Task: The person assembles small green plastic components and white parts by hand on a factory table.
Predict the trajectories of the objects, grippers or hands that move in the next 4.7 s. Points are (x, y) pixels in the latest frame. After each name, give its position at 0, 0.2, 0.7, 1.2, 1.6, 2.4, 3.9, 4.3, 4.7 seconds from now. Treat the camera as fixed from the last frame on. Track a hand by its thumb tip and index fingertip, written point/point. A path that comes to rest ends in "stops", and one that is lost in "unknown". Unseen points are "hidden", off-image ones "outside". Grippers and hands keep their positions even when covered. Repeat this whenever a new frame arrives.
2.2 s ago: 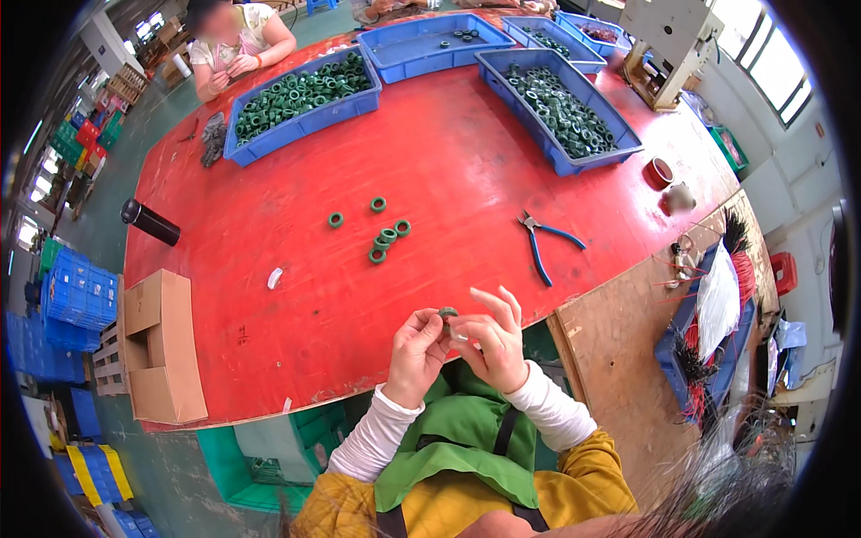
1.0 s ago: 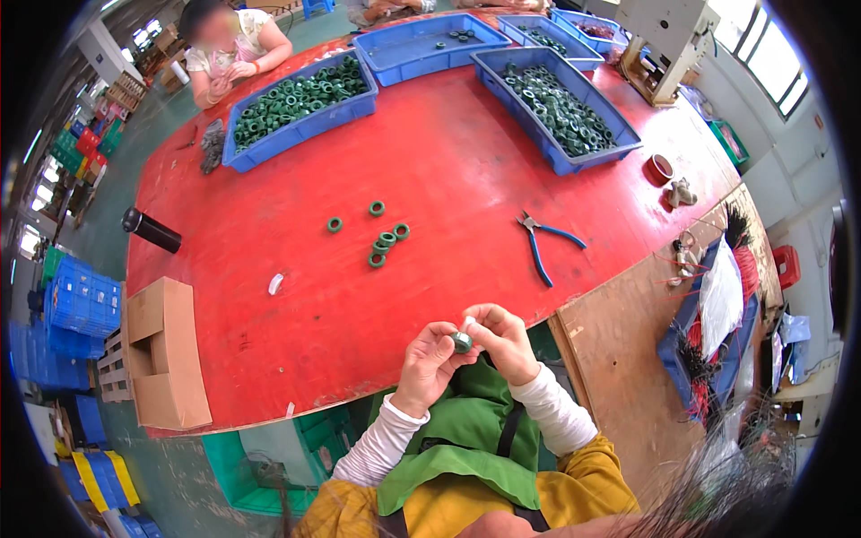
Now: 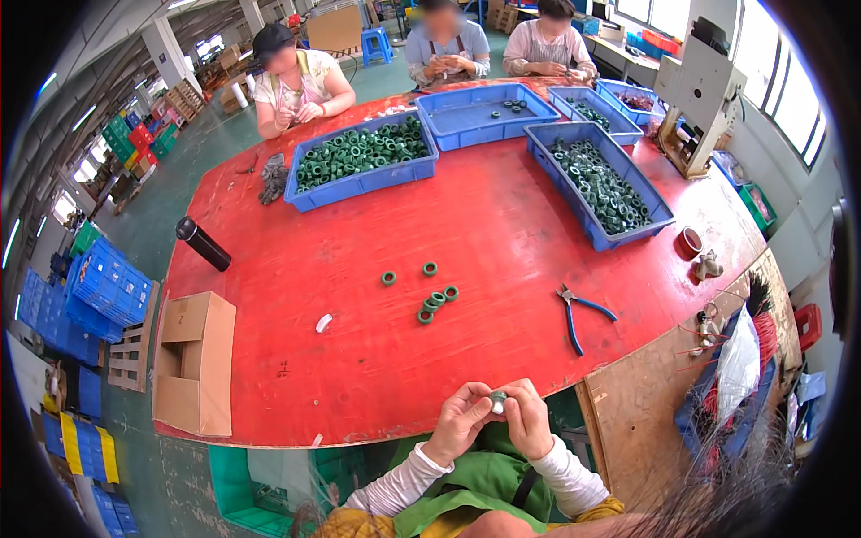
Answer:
green ring: (498, 397) (497, 392) (488, 383) (490, 378) (495, 377) (496, 394) (496, 395) (496, 388) (495, 385)
white tape bundle: (498, 408) (497, 402) (489, 394) (491, 387) (500, 404) (520, 390) (494, 405) (494, 402) (504, 412)
left hand: (485, 397)/(492, 391) (489, 395)/(496, 384) (480, 386)/(488, 377) (481, 380)/(485, 374) (484, 379)/(488, 371) (489, 393)/(493, 386) (487, 393)/(495, 387) (486, 391)/(493, 383) (483, 384)/(488, 378)
right hand: (508, 399)/(503, 390) (510, 394)/(507, 388) (508, 390)/(507, 373) (497, 398)/(499, 391) (496, 406)/(505, 395) (516, 391)/(526, 381) (504, 402)/(513, 390) (496, 410)/(505, 403) (493, 415)/(510, 404)

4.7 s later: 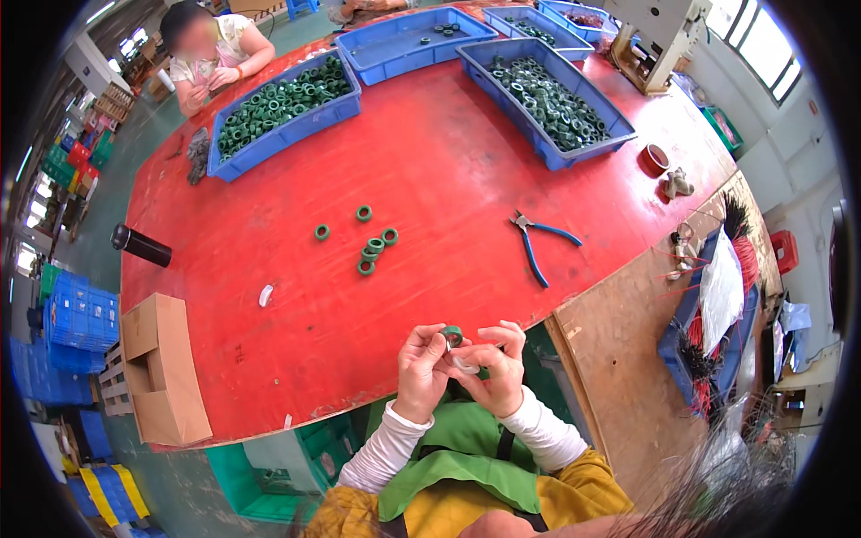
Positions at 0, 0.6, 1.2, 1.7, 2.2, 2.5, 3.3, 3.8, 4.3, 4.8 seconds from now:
green ring: (452, 335) (457, 356) (457, 358) (447, 345) (452, 338) (453, 342) (462, 360) (461, 355) (453, 346) (448, 336)
white tape bundle: (465, 364) (475, 328) (457, 350) (448, 361) (472, 362) (487, 333) (464, 348) (464, 344) (454, 360) (479, 340)
left hand: (438, 335)/(443, 327) (451, 354)/(458, 349) (447, 353)/(453, 346) (440, 344)/(446, 339) (437, 337)/(442, 330) (441, 342)/(447, 334) (449, 355)/(455, 349) (449, 353)/(453, 345) (444, 345)/(451, 340) (437, 330)/(443, 329)
right hand: (455, 368)/(471, 355) (466, 336)/(478, 322) (466, 354)/(456, 331) (465, 358)/(463, 340) (464, 360)/(470, 351) (479, 338)/(490, 327) (474, 341)/(473, 333) (470, 365)/(469, 338) (469, 364)/(472, 337) (470, 348)/(481, 336)

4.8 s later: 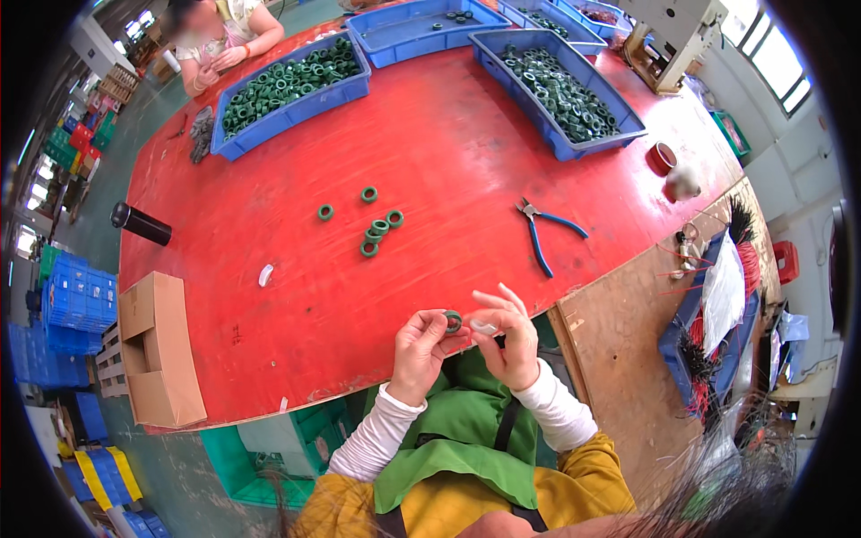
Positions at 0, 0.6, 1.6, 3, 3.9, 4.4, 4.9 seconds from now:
green ring: (451, 321) (458, 336) (459, 335) (455, 329) (441, 344) (430, 348) (434, 358)
white tape bundle: (483, 327) (486, 310) (458, 351) (490, 339) (447, 327) (445, 336) (457, 335)
left hand: (440, 315)/(446, 314) (454, 335)/(457, 331) (450, 339)/(453, 331) (443, 326)/(446, 320) (429, 339)/(440, 332) (415, 339)/(427, 333) (420, 346)/(435, 344)
right hand: (473, 334)/(485, 323) (480, 311)/(493, 301) (469, 343)/(462, 329) (487, 337)/(495, 329) (459, 321)/(457, 313) (449, 347)/(439, 318) (466, 342)/(456, 325)

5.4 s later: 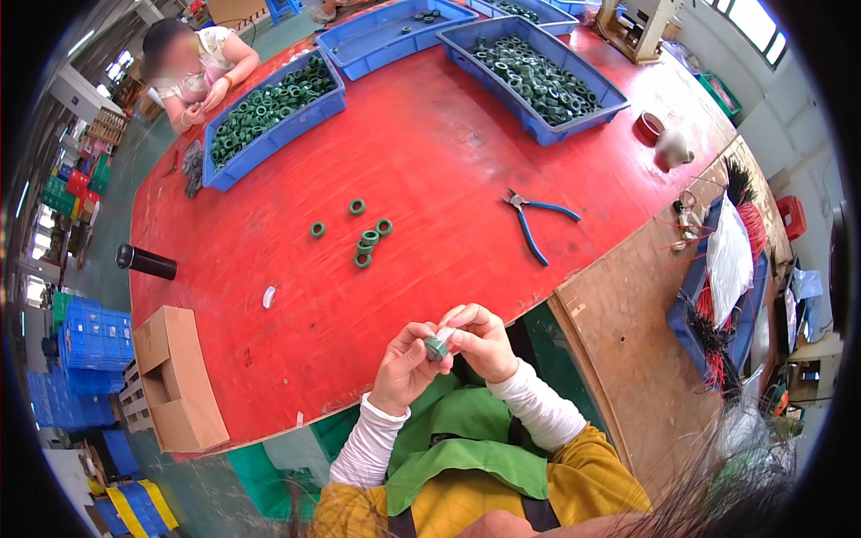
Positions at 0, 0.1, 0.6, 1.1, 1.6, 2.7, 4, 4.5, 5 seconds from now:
green ring: (436, 348) (433, 344) (444, 335) (442, 329) (442, 325) (445, 328) (444, 334) (441, 321) (448, 336)
white tape bundle: (444, 334) (440, 333) (444, 344) (443, 340) (445, 338) (461, 316) (446, 348) (460, 337) (469, 315)
left hand: (416, 342)/(432, 335) (414, 338)/(428, 330) (429, 339)/(431, 330) (433, 331)/(436, 325) (431, 322)/(435, 319) (440, 330)/(439, 324) (436, 335)/(440, 326) (431, 324)/(434, 316) (442, 339)/(444, 330)
right hand: (458, 337)/(453, 327) (456, 338)/(447, 326) (452, 350)/(455, 323) (456, 341)/(460, 322) (455, 347)/(451, 340) (463, 312)/(471, 306) (458, 346)/(459, 325) (459, 347)/(461, 339) (467, 321)/(475, 308)

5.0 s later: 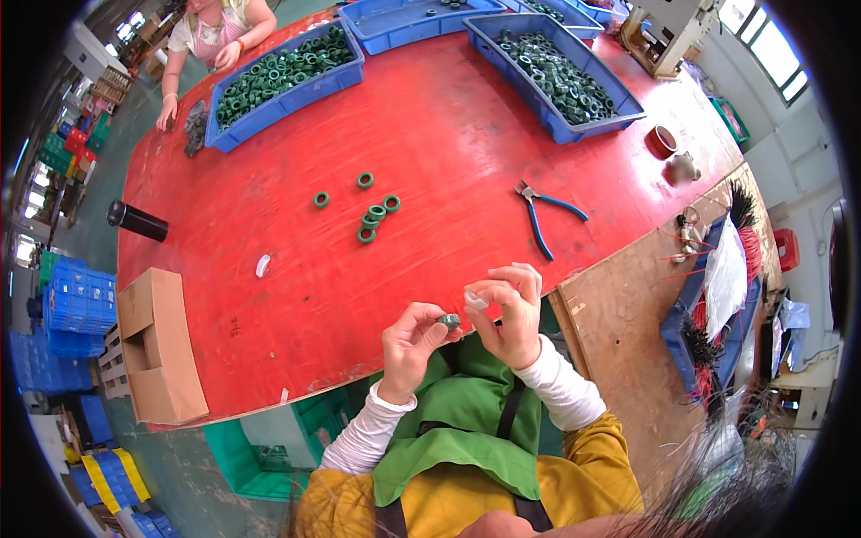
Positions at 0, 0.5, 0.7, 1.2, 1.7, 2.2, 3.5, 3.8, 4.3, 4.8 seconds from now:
green ring: (449, 320) (454, 334) (454, 334) (453, 323) (448, 314) (446, 312) (411, 299) (421, 300) (390, 288) (388, 287)
white tape bundle: (475, 300) (460, 308) (455, 314) (457, 339) (447, 332) (469, 326) (440, 308) (435, 297) (410, 284) (413, 281)
blue-handled cutting pliers: (543, 210) (543, 210) (543, 210) (543, 210) (543, 210) (543, 210) (543, 210) (543, 210) (536, 203) (459, 318)
left hand: (443, 322)/(445, 313) (446, 333)/(451, 326) (445, 331)/(450, 325) (442, 326)/(446, 317) (437, 315)/(442, 311) (434, 315)/(437, 307) (418, 306)/(420, 303) (423, 306)/(426, 301) (381, 289)/(393, 281) (382, 289)/(393, 282)
right hand: (472, 306)/(483, 294) (459, 322)/(461, 305) (465, 315)/(452, 307) (465, 324)/(462, 308) (457, 337)/(459, 330) (465, 329)/(475, 318) (444, 312)/(446, 301) (447, 299)/(448, 286) (547, 240)/(561, 195) (480, 326)/(459, 322)

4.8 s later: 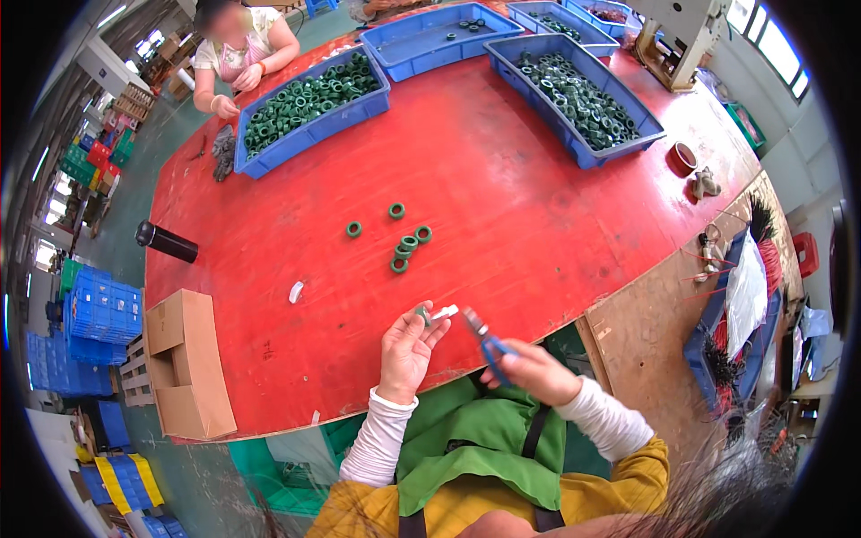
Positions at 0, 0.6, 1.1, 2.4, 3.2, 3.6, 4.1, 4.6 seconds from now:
green ring: (422, 315) (422, 315) (431, 315) (460, 292) (471, 315) (472, 321) (475, 325) (490, 318)
white tape bundle: (447, 311) (442, 311) (453, 314) (524, 254) (556, 233) stops
blue-handled cutting pliers: (491, 346) (465, 357) (472, 348) (544, 282) (565, 269) stops
left hand: (417, 317)/(427, 310) (417, 318)/(425, 313) (430, 316)/(438, 309) (446, 289)/(461, 290) (467, 318)/(475, 310) (471, 326)/(479, 321) (481, 334)/(472, 316) (499, 332)/(489, 308)
right hand: (510, 353)/(490, 348) (480, 364)/(463, 355) (484, 352)/(468, 354) (546, 296)/(546, 288) (481, 339)/(493, 315) (486, 328)/(488, 320) (493, 328)/(485, 326) (499, 321)/(489, 315)

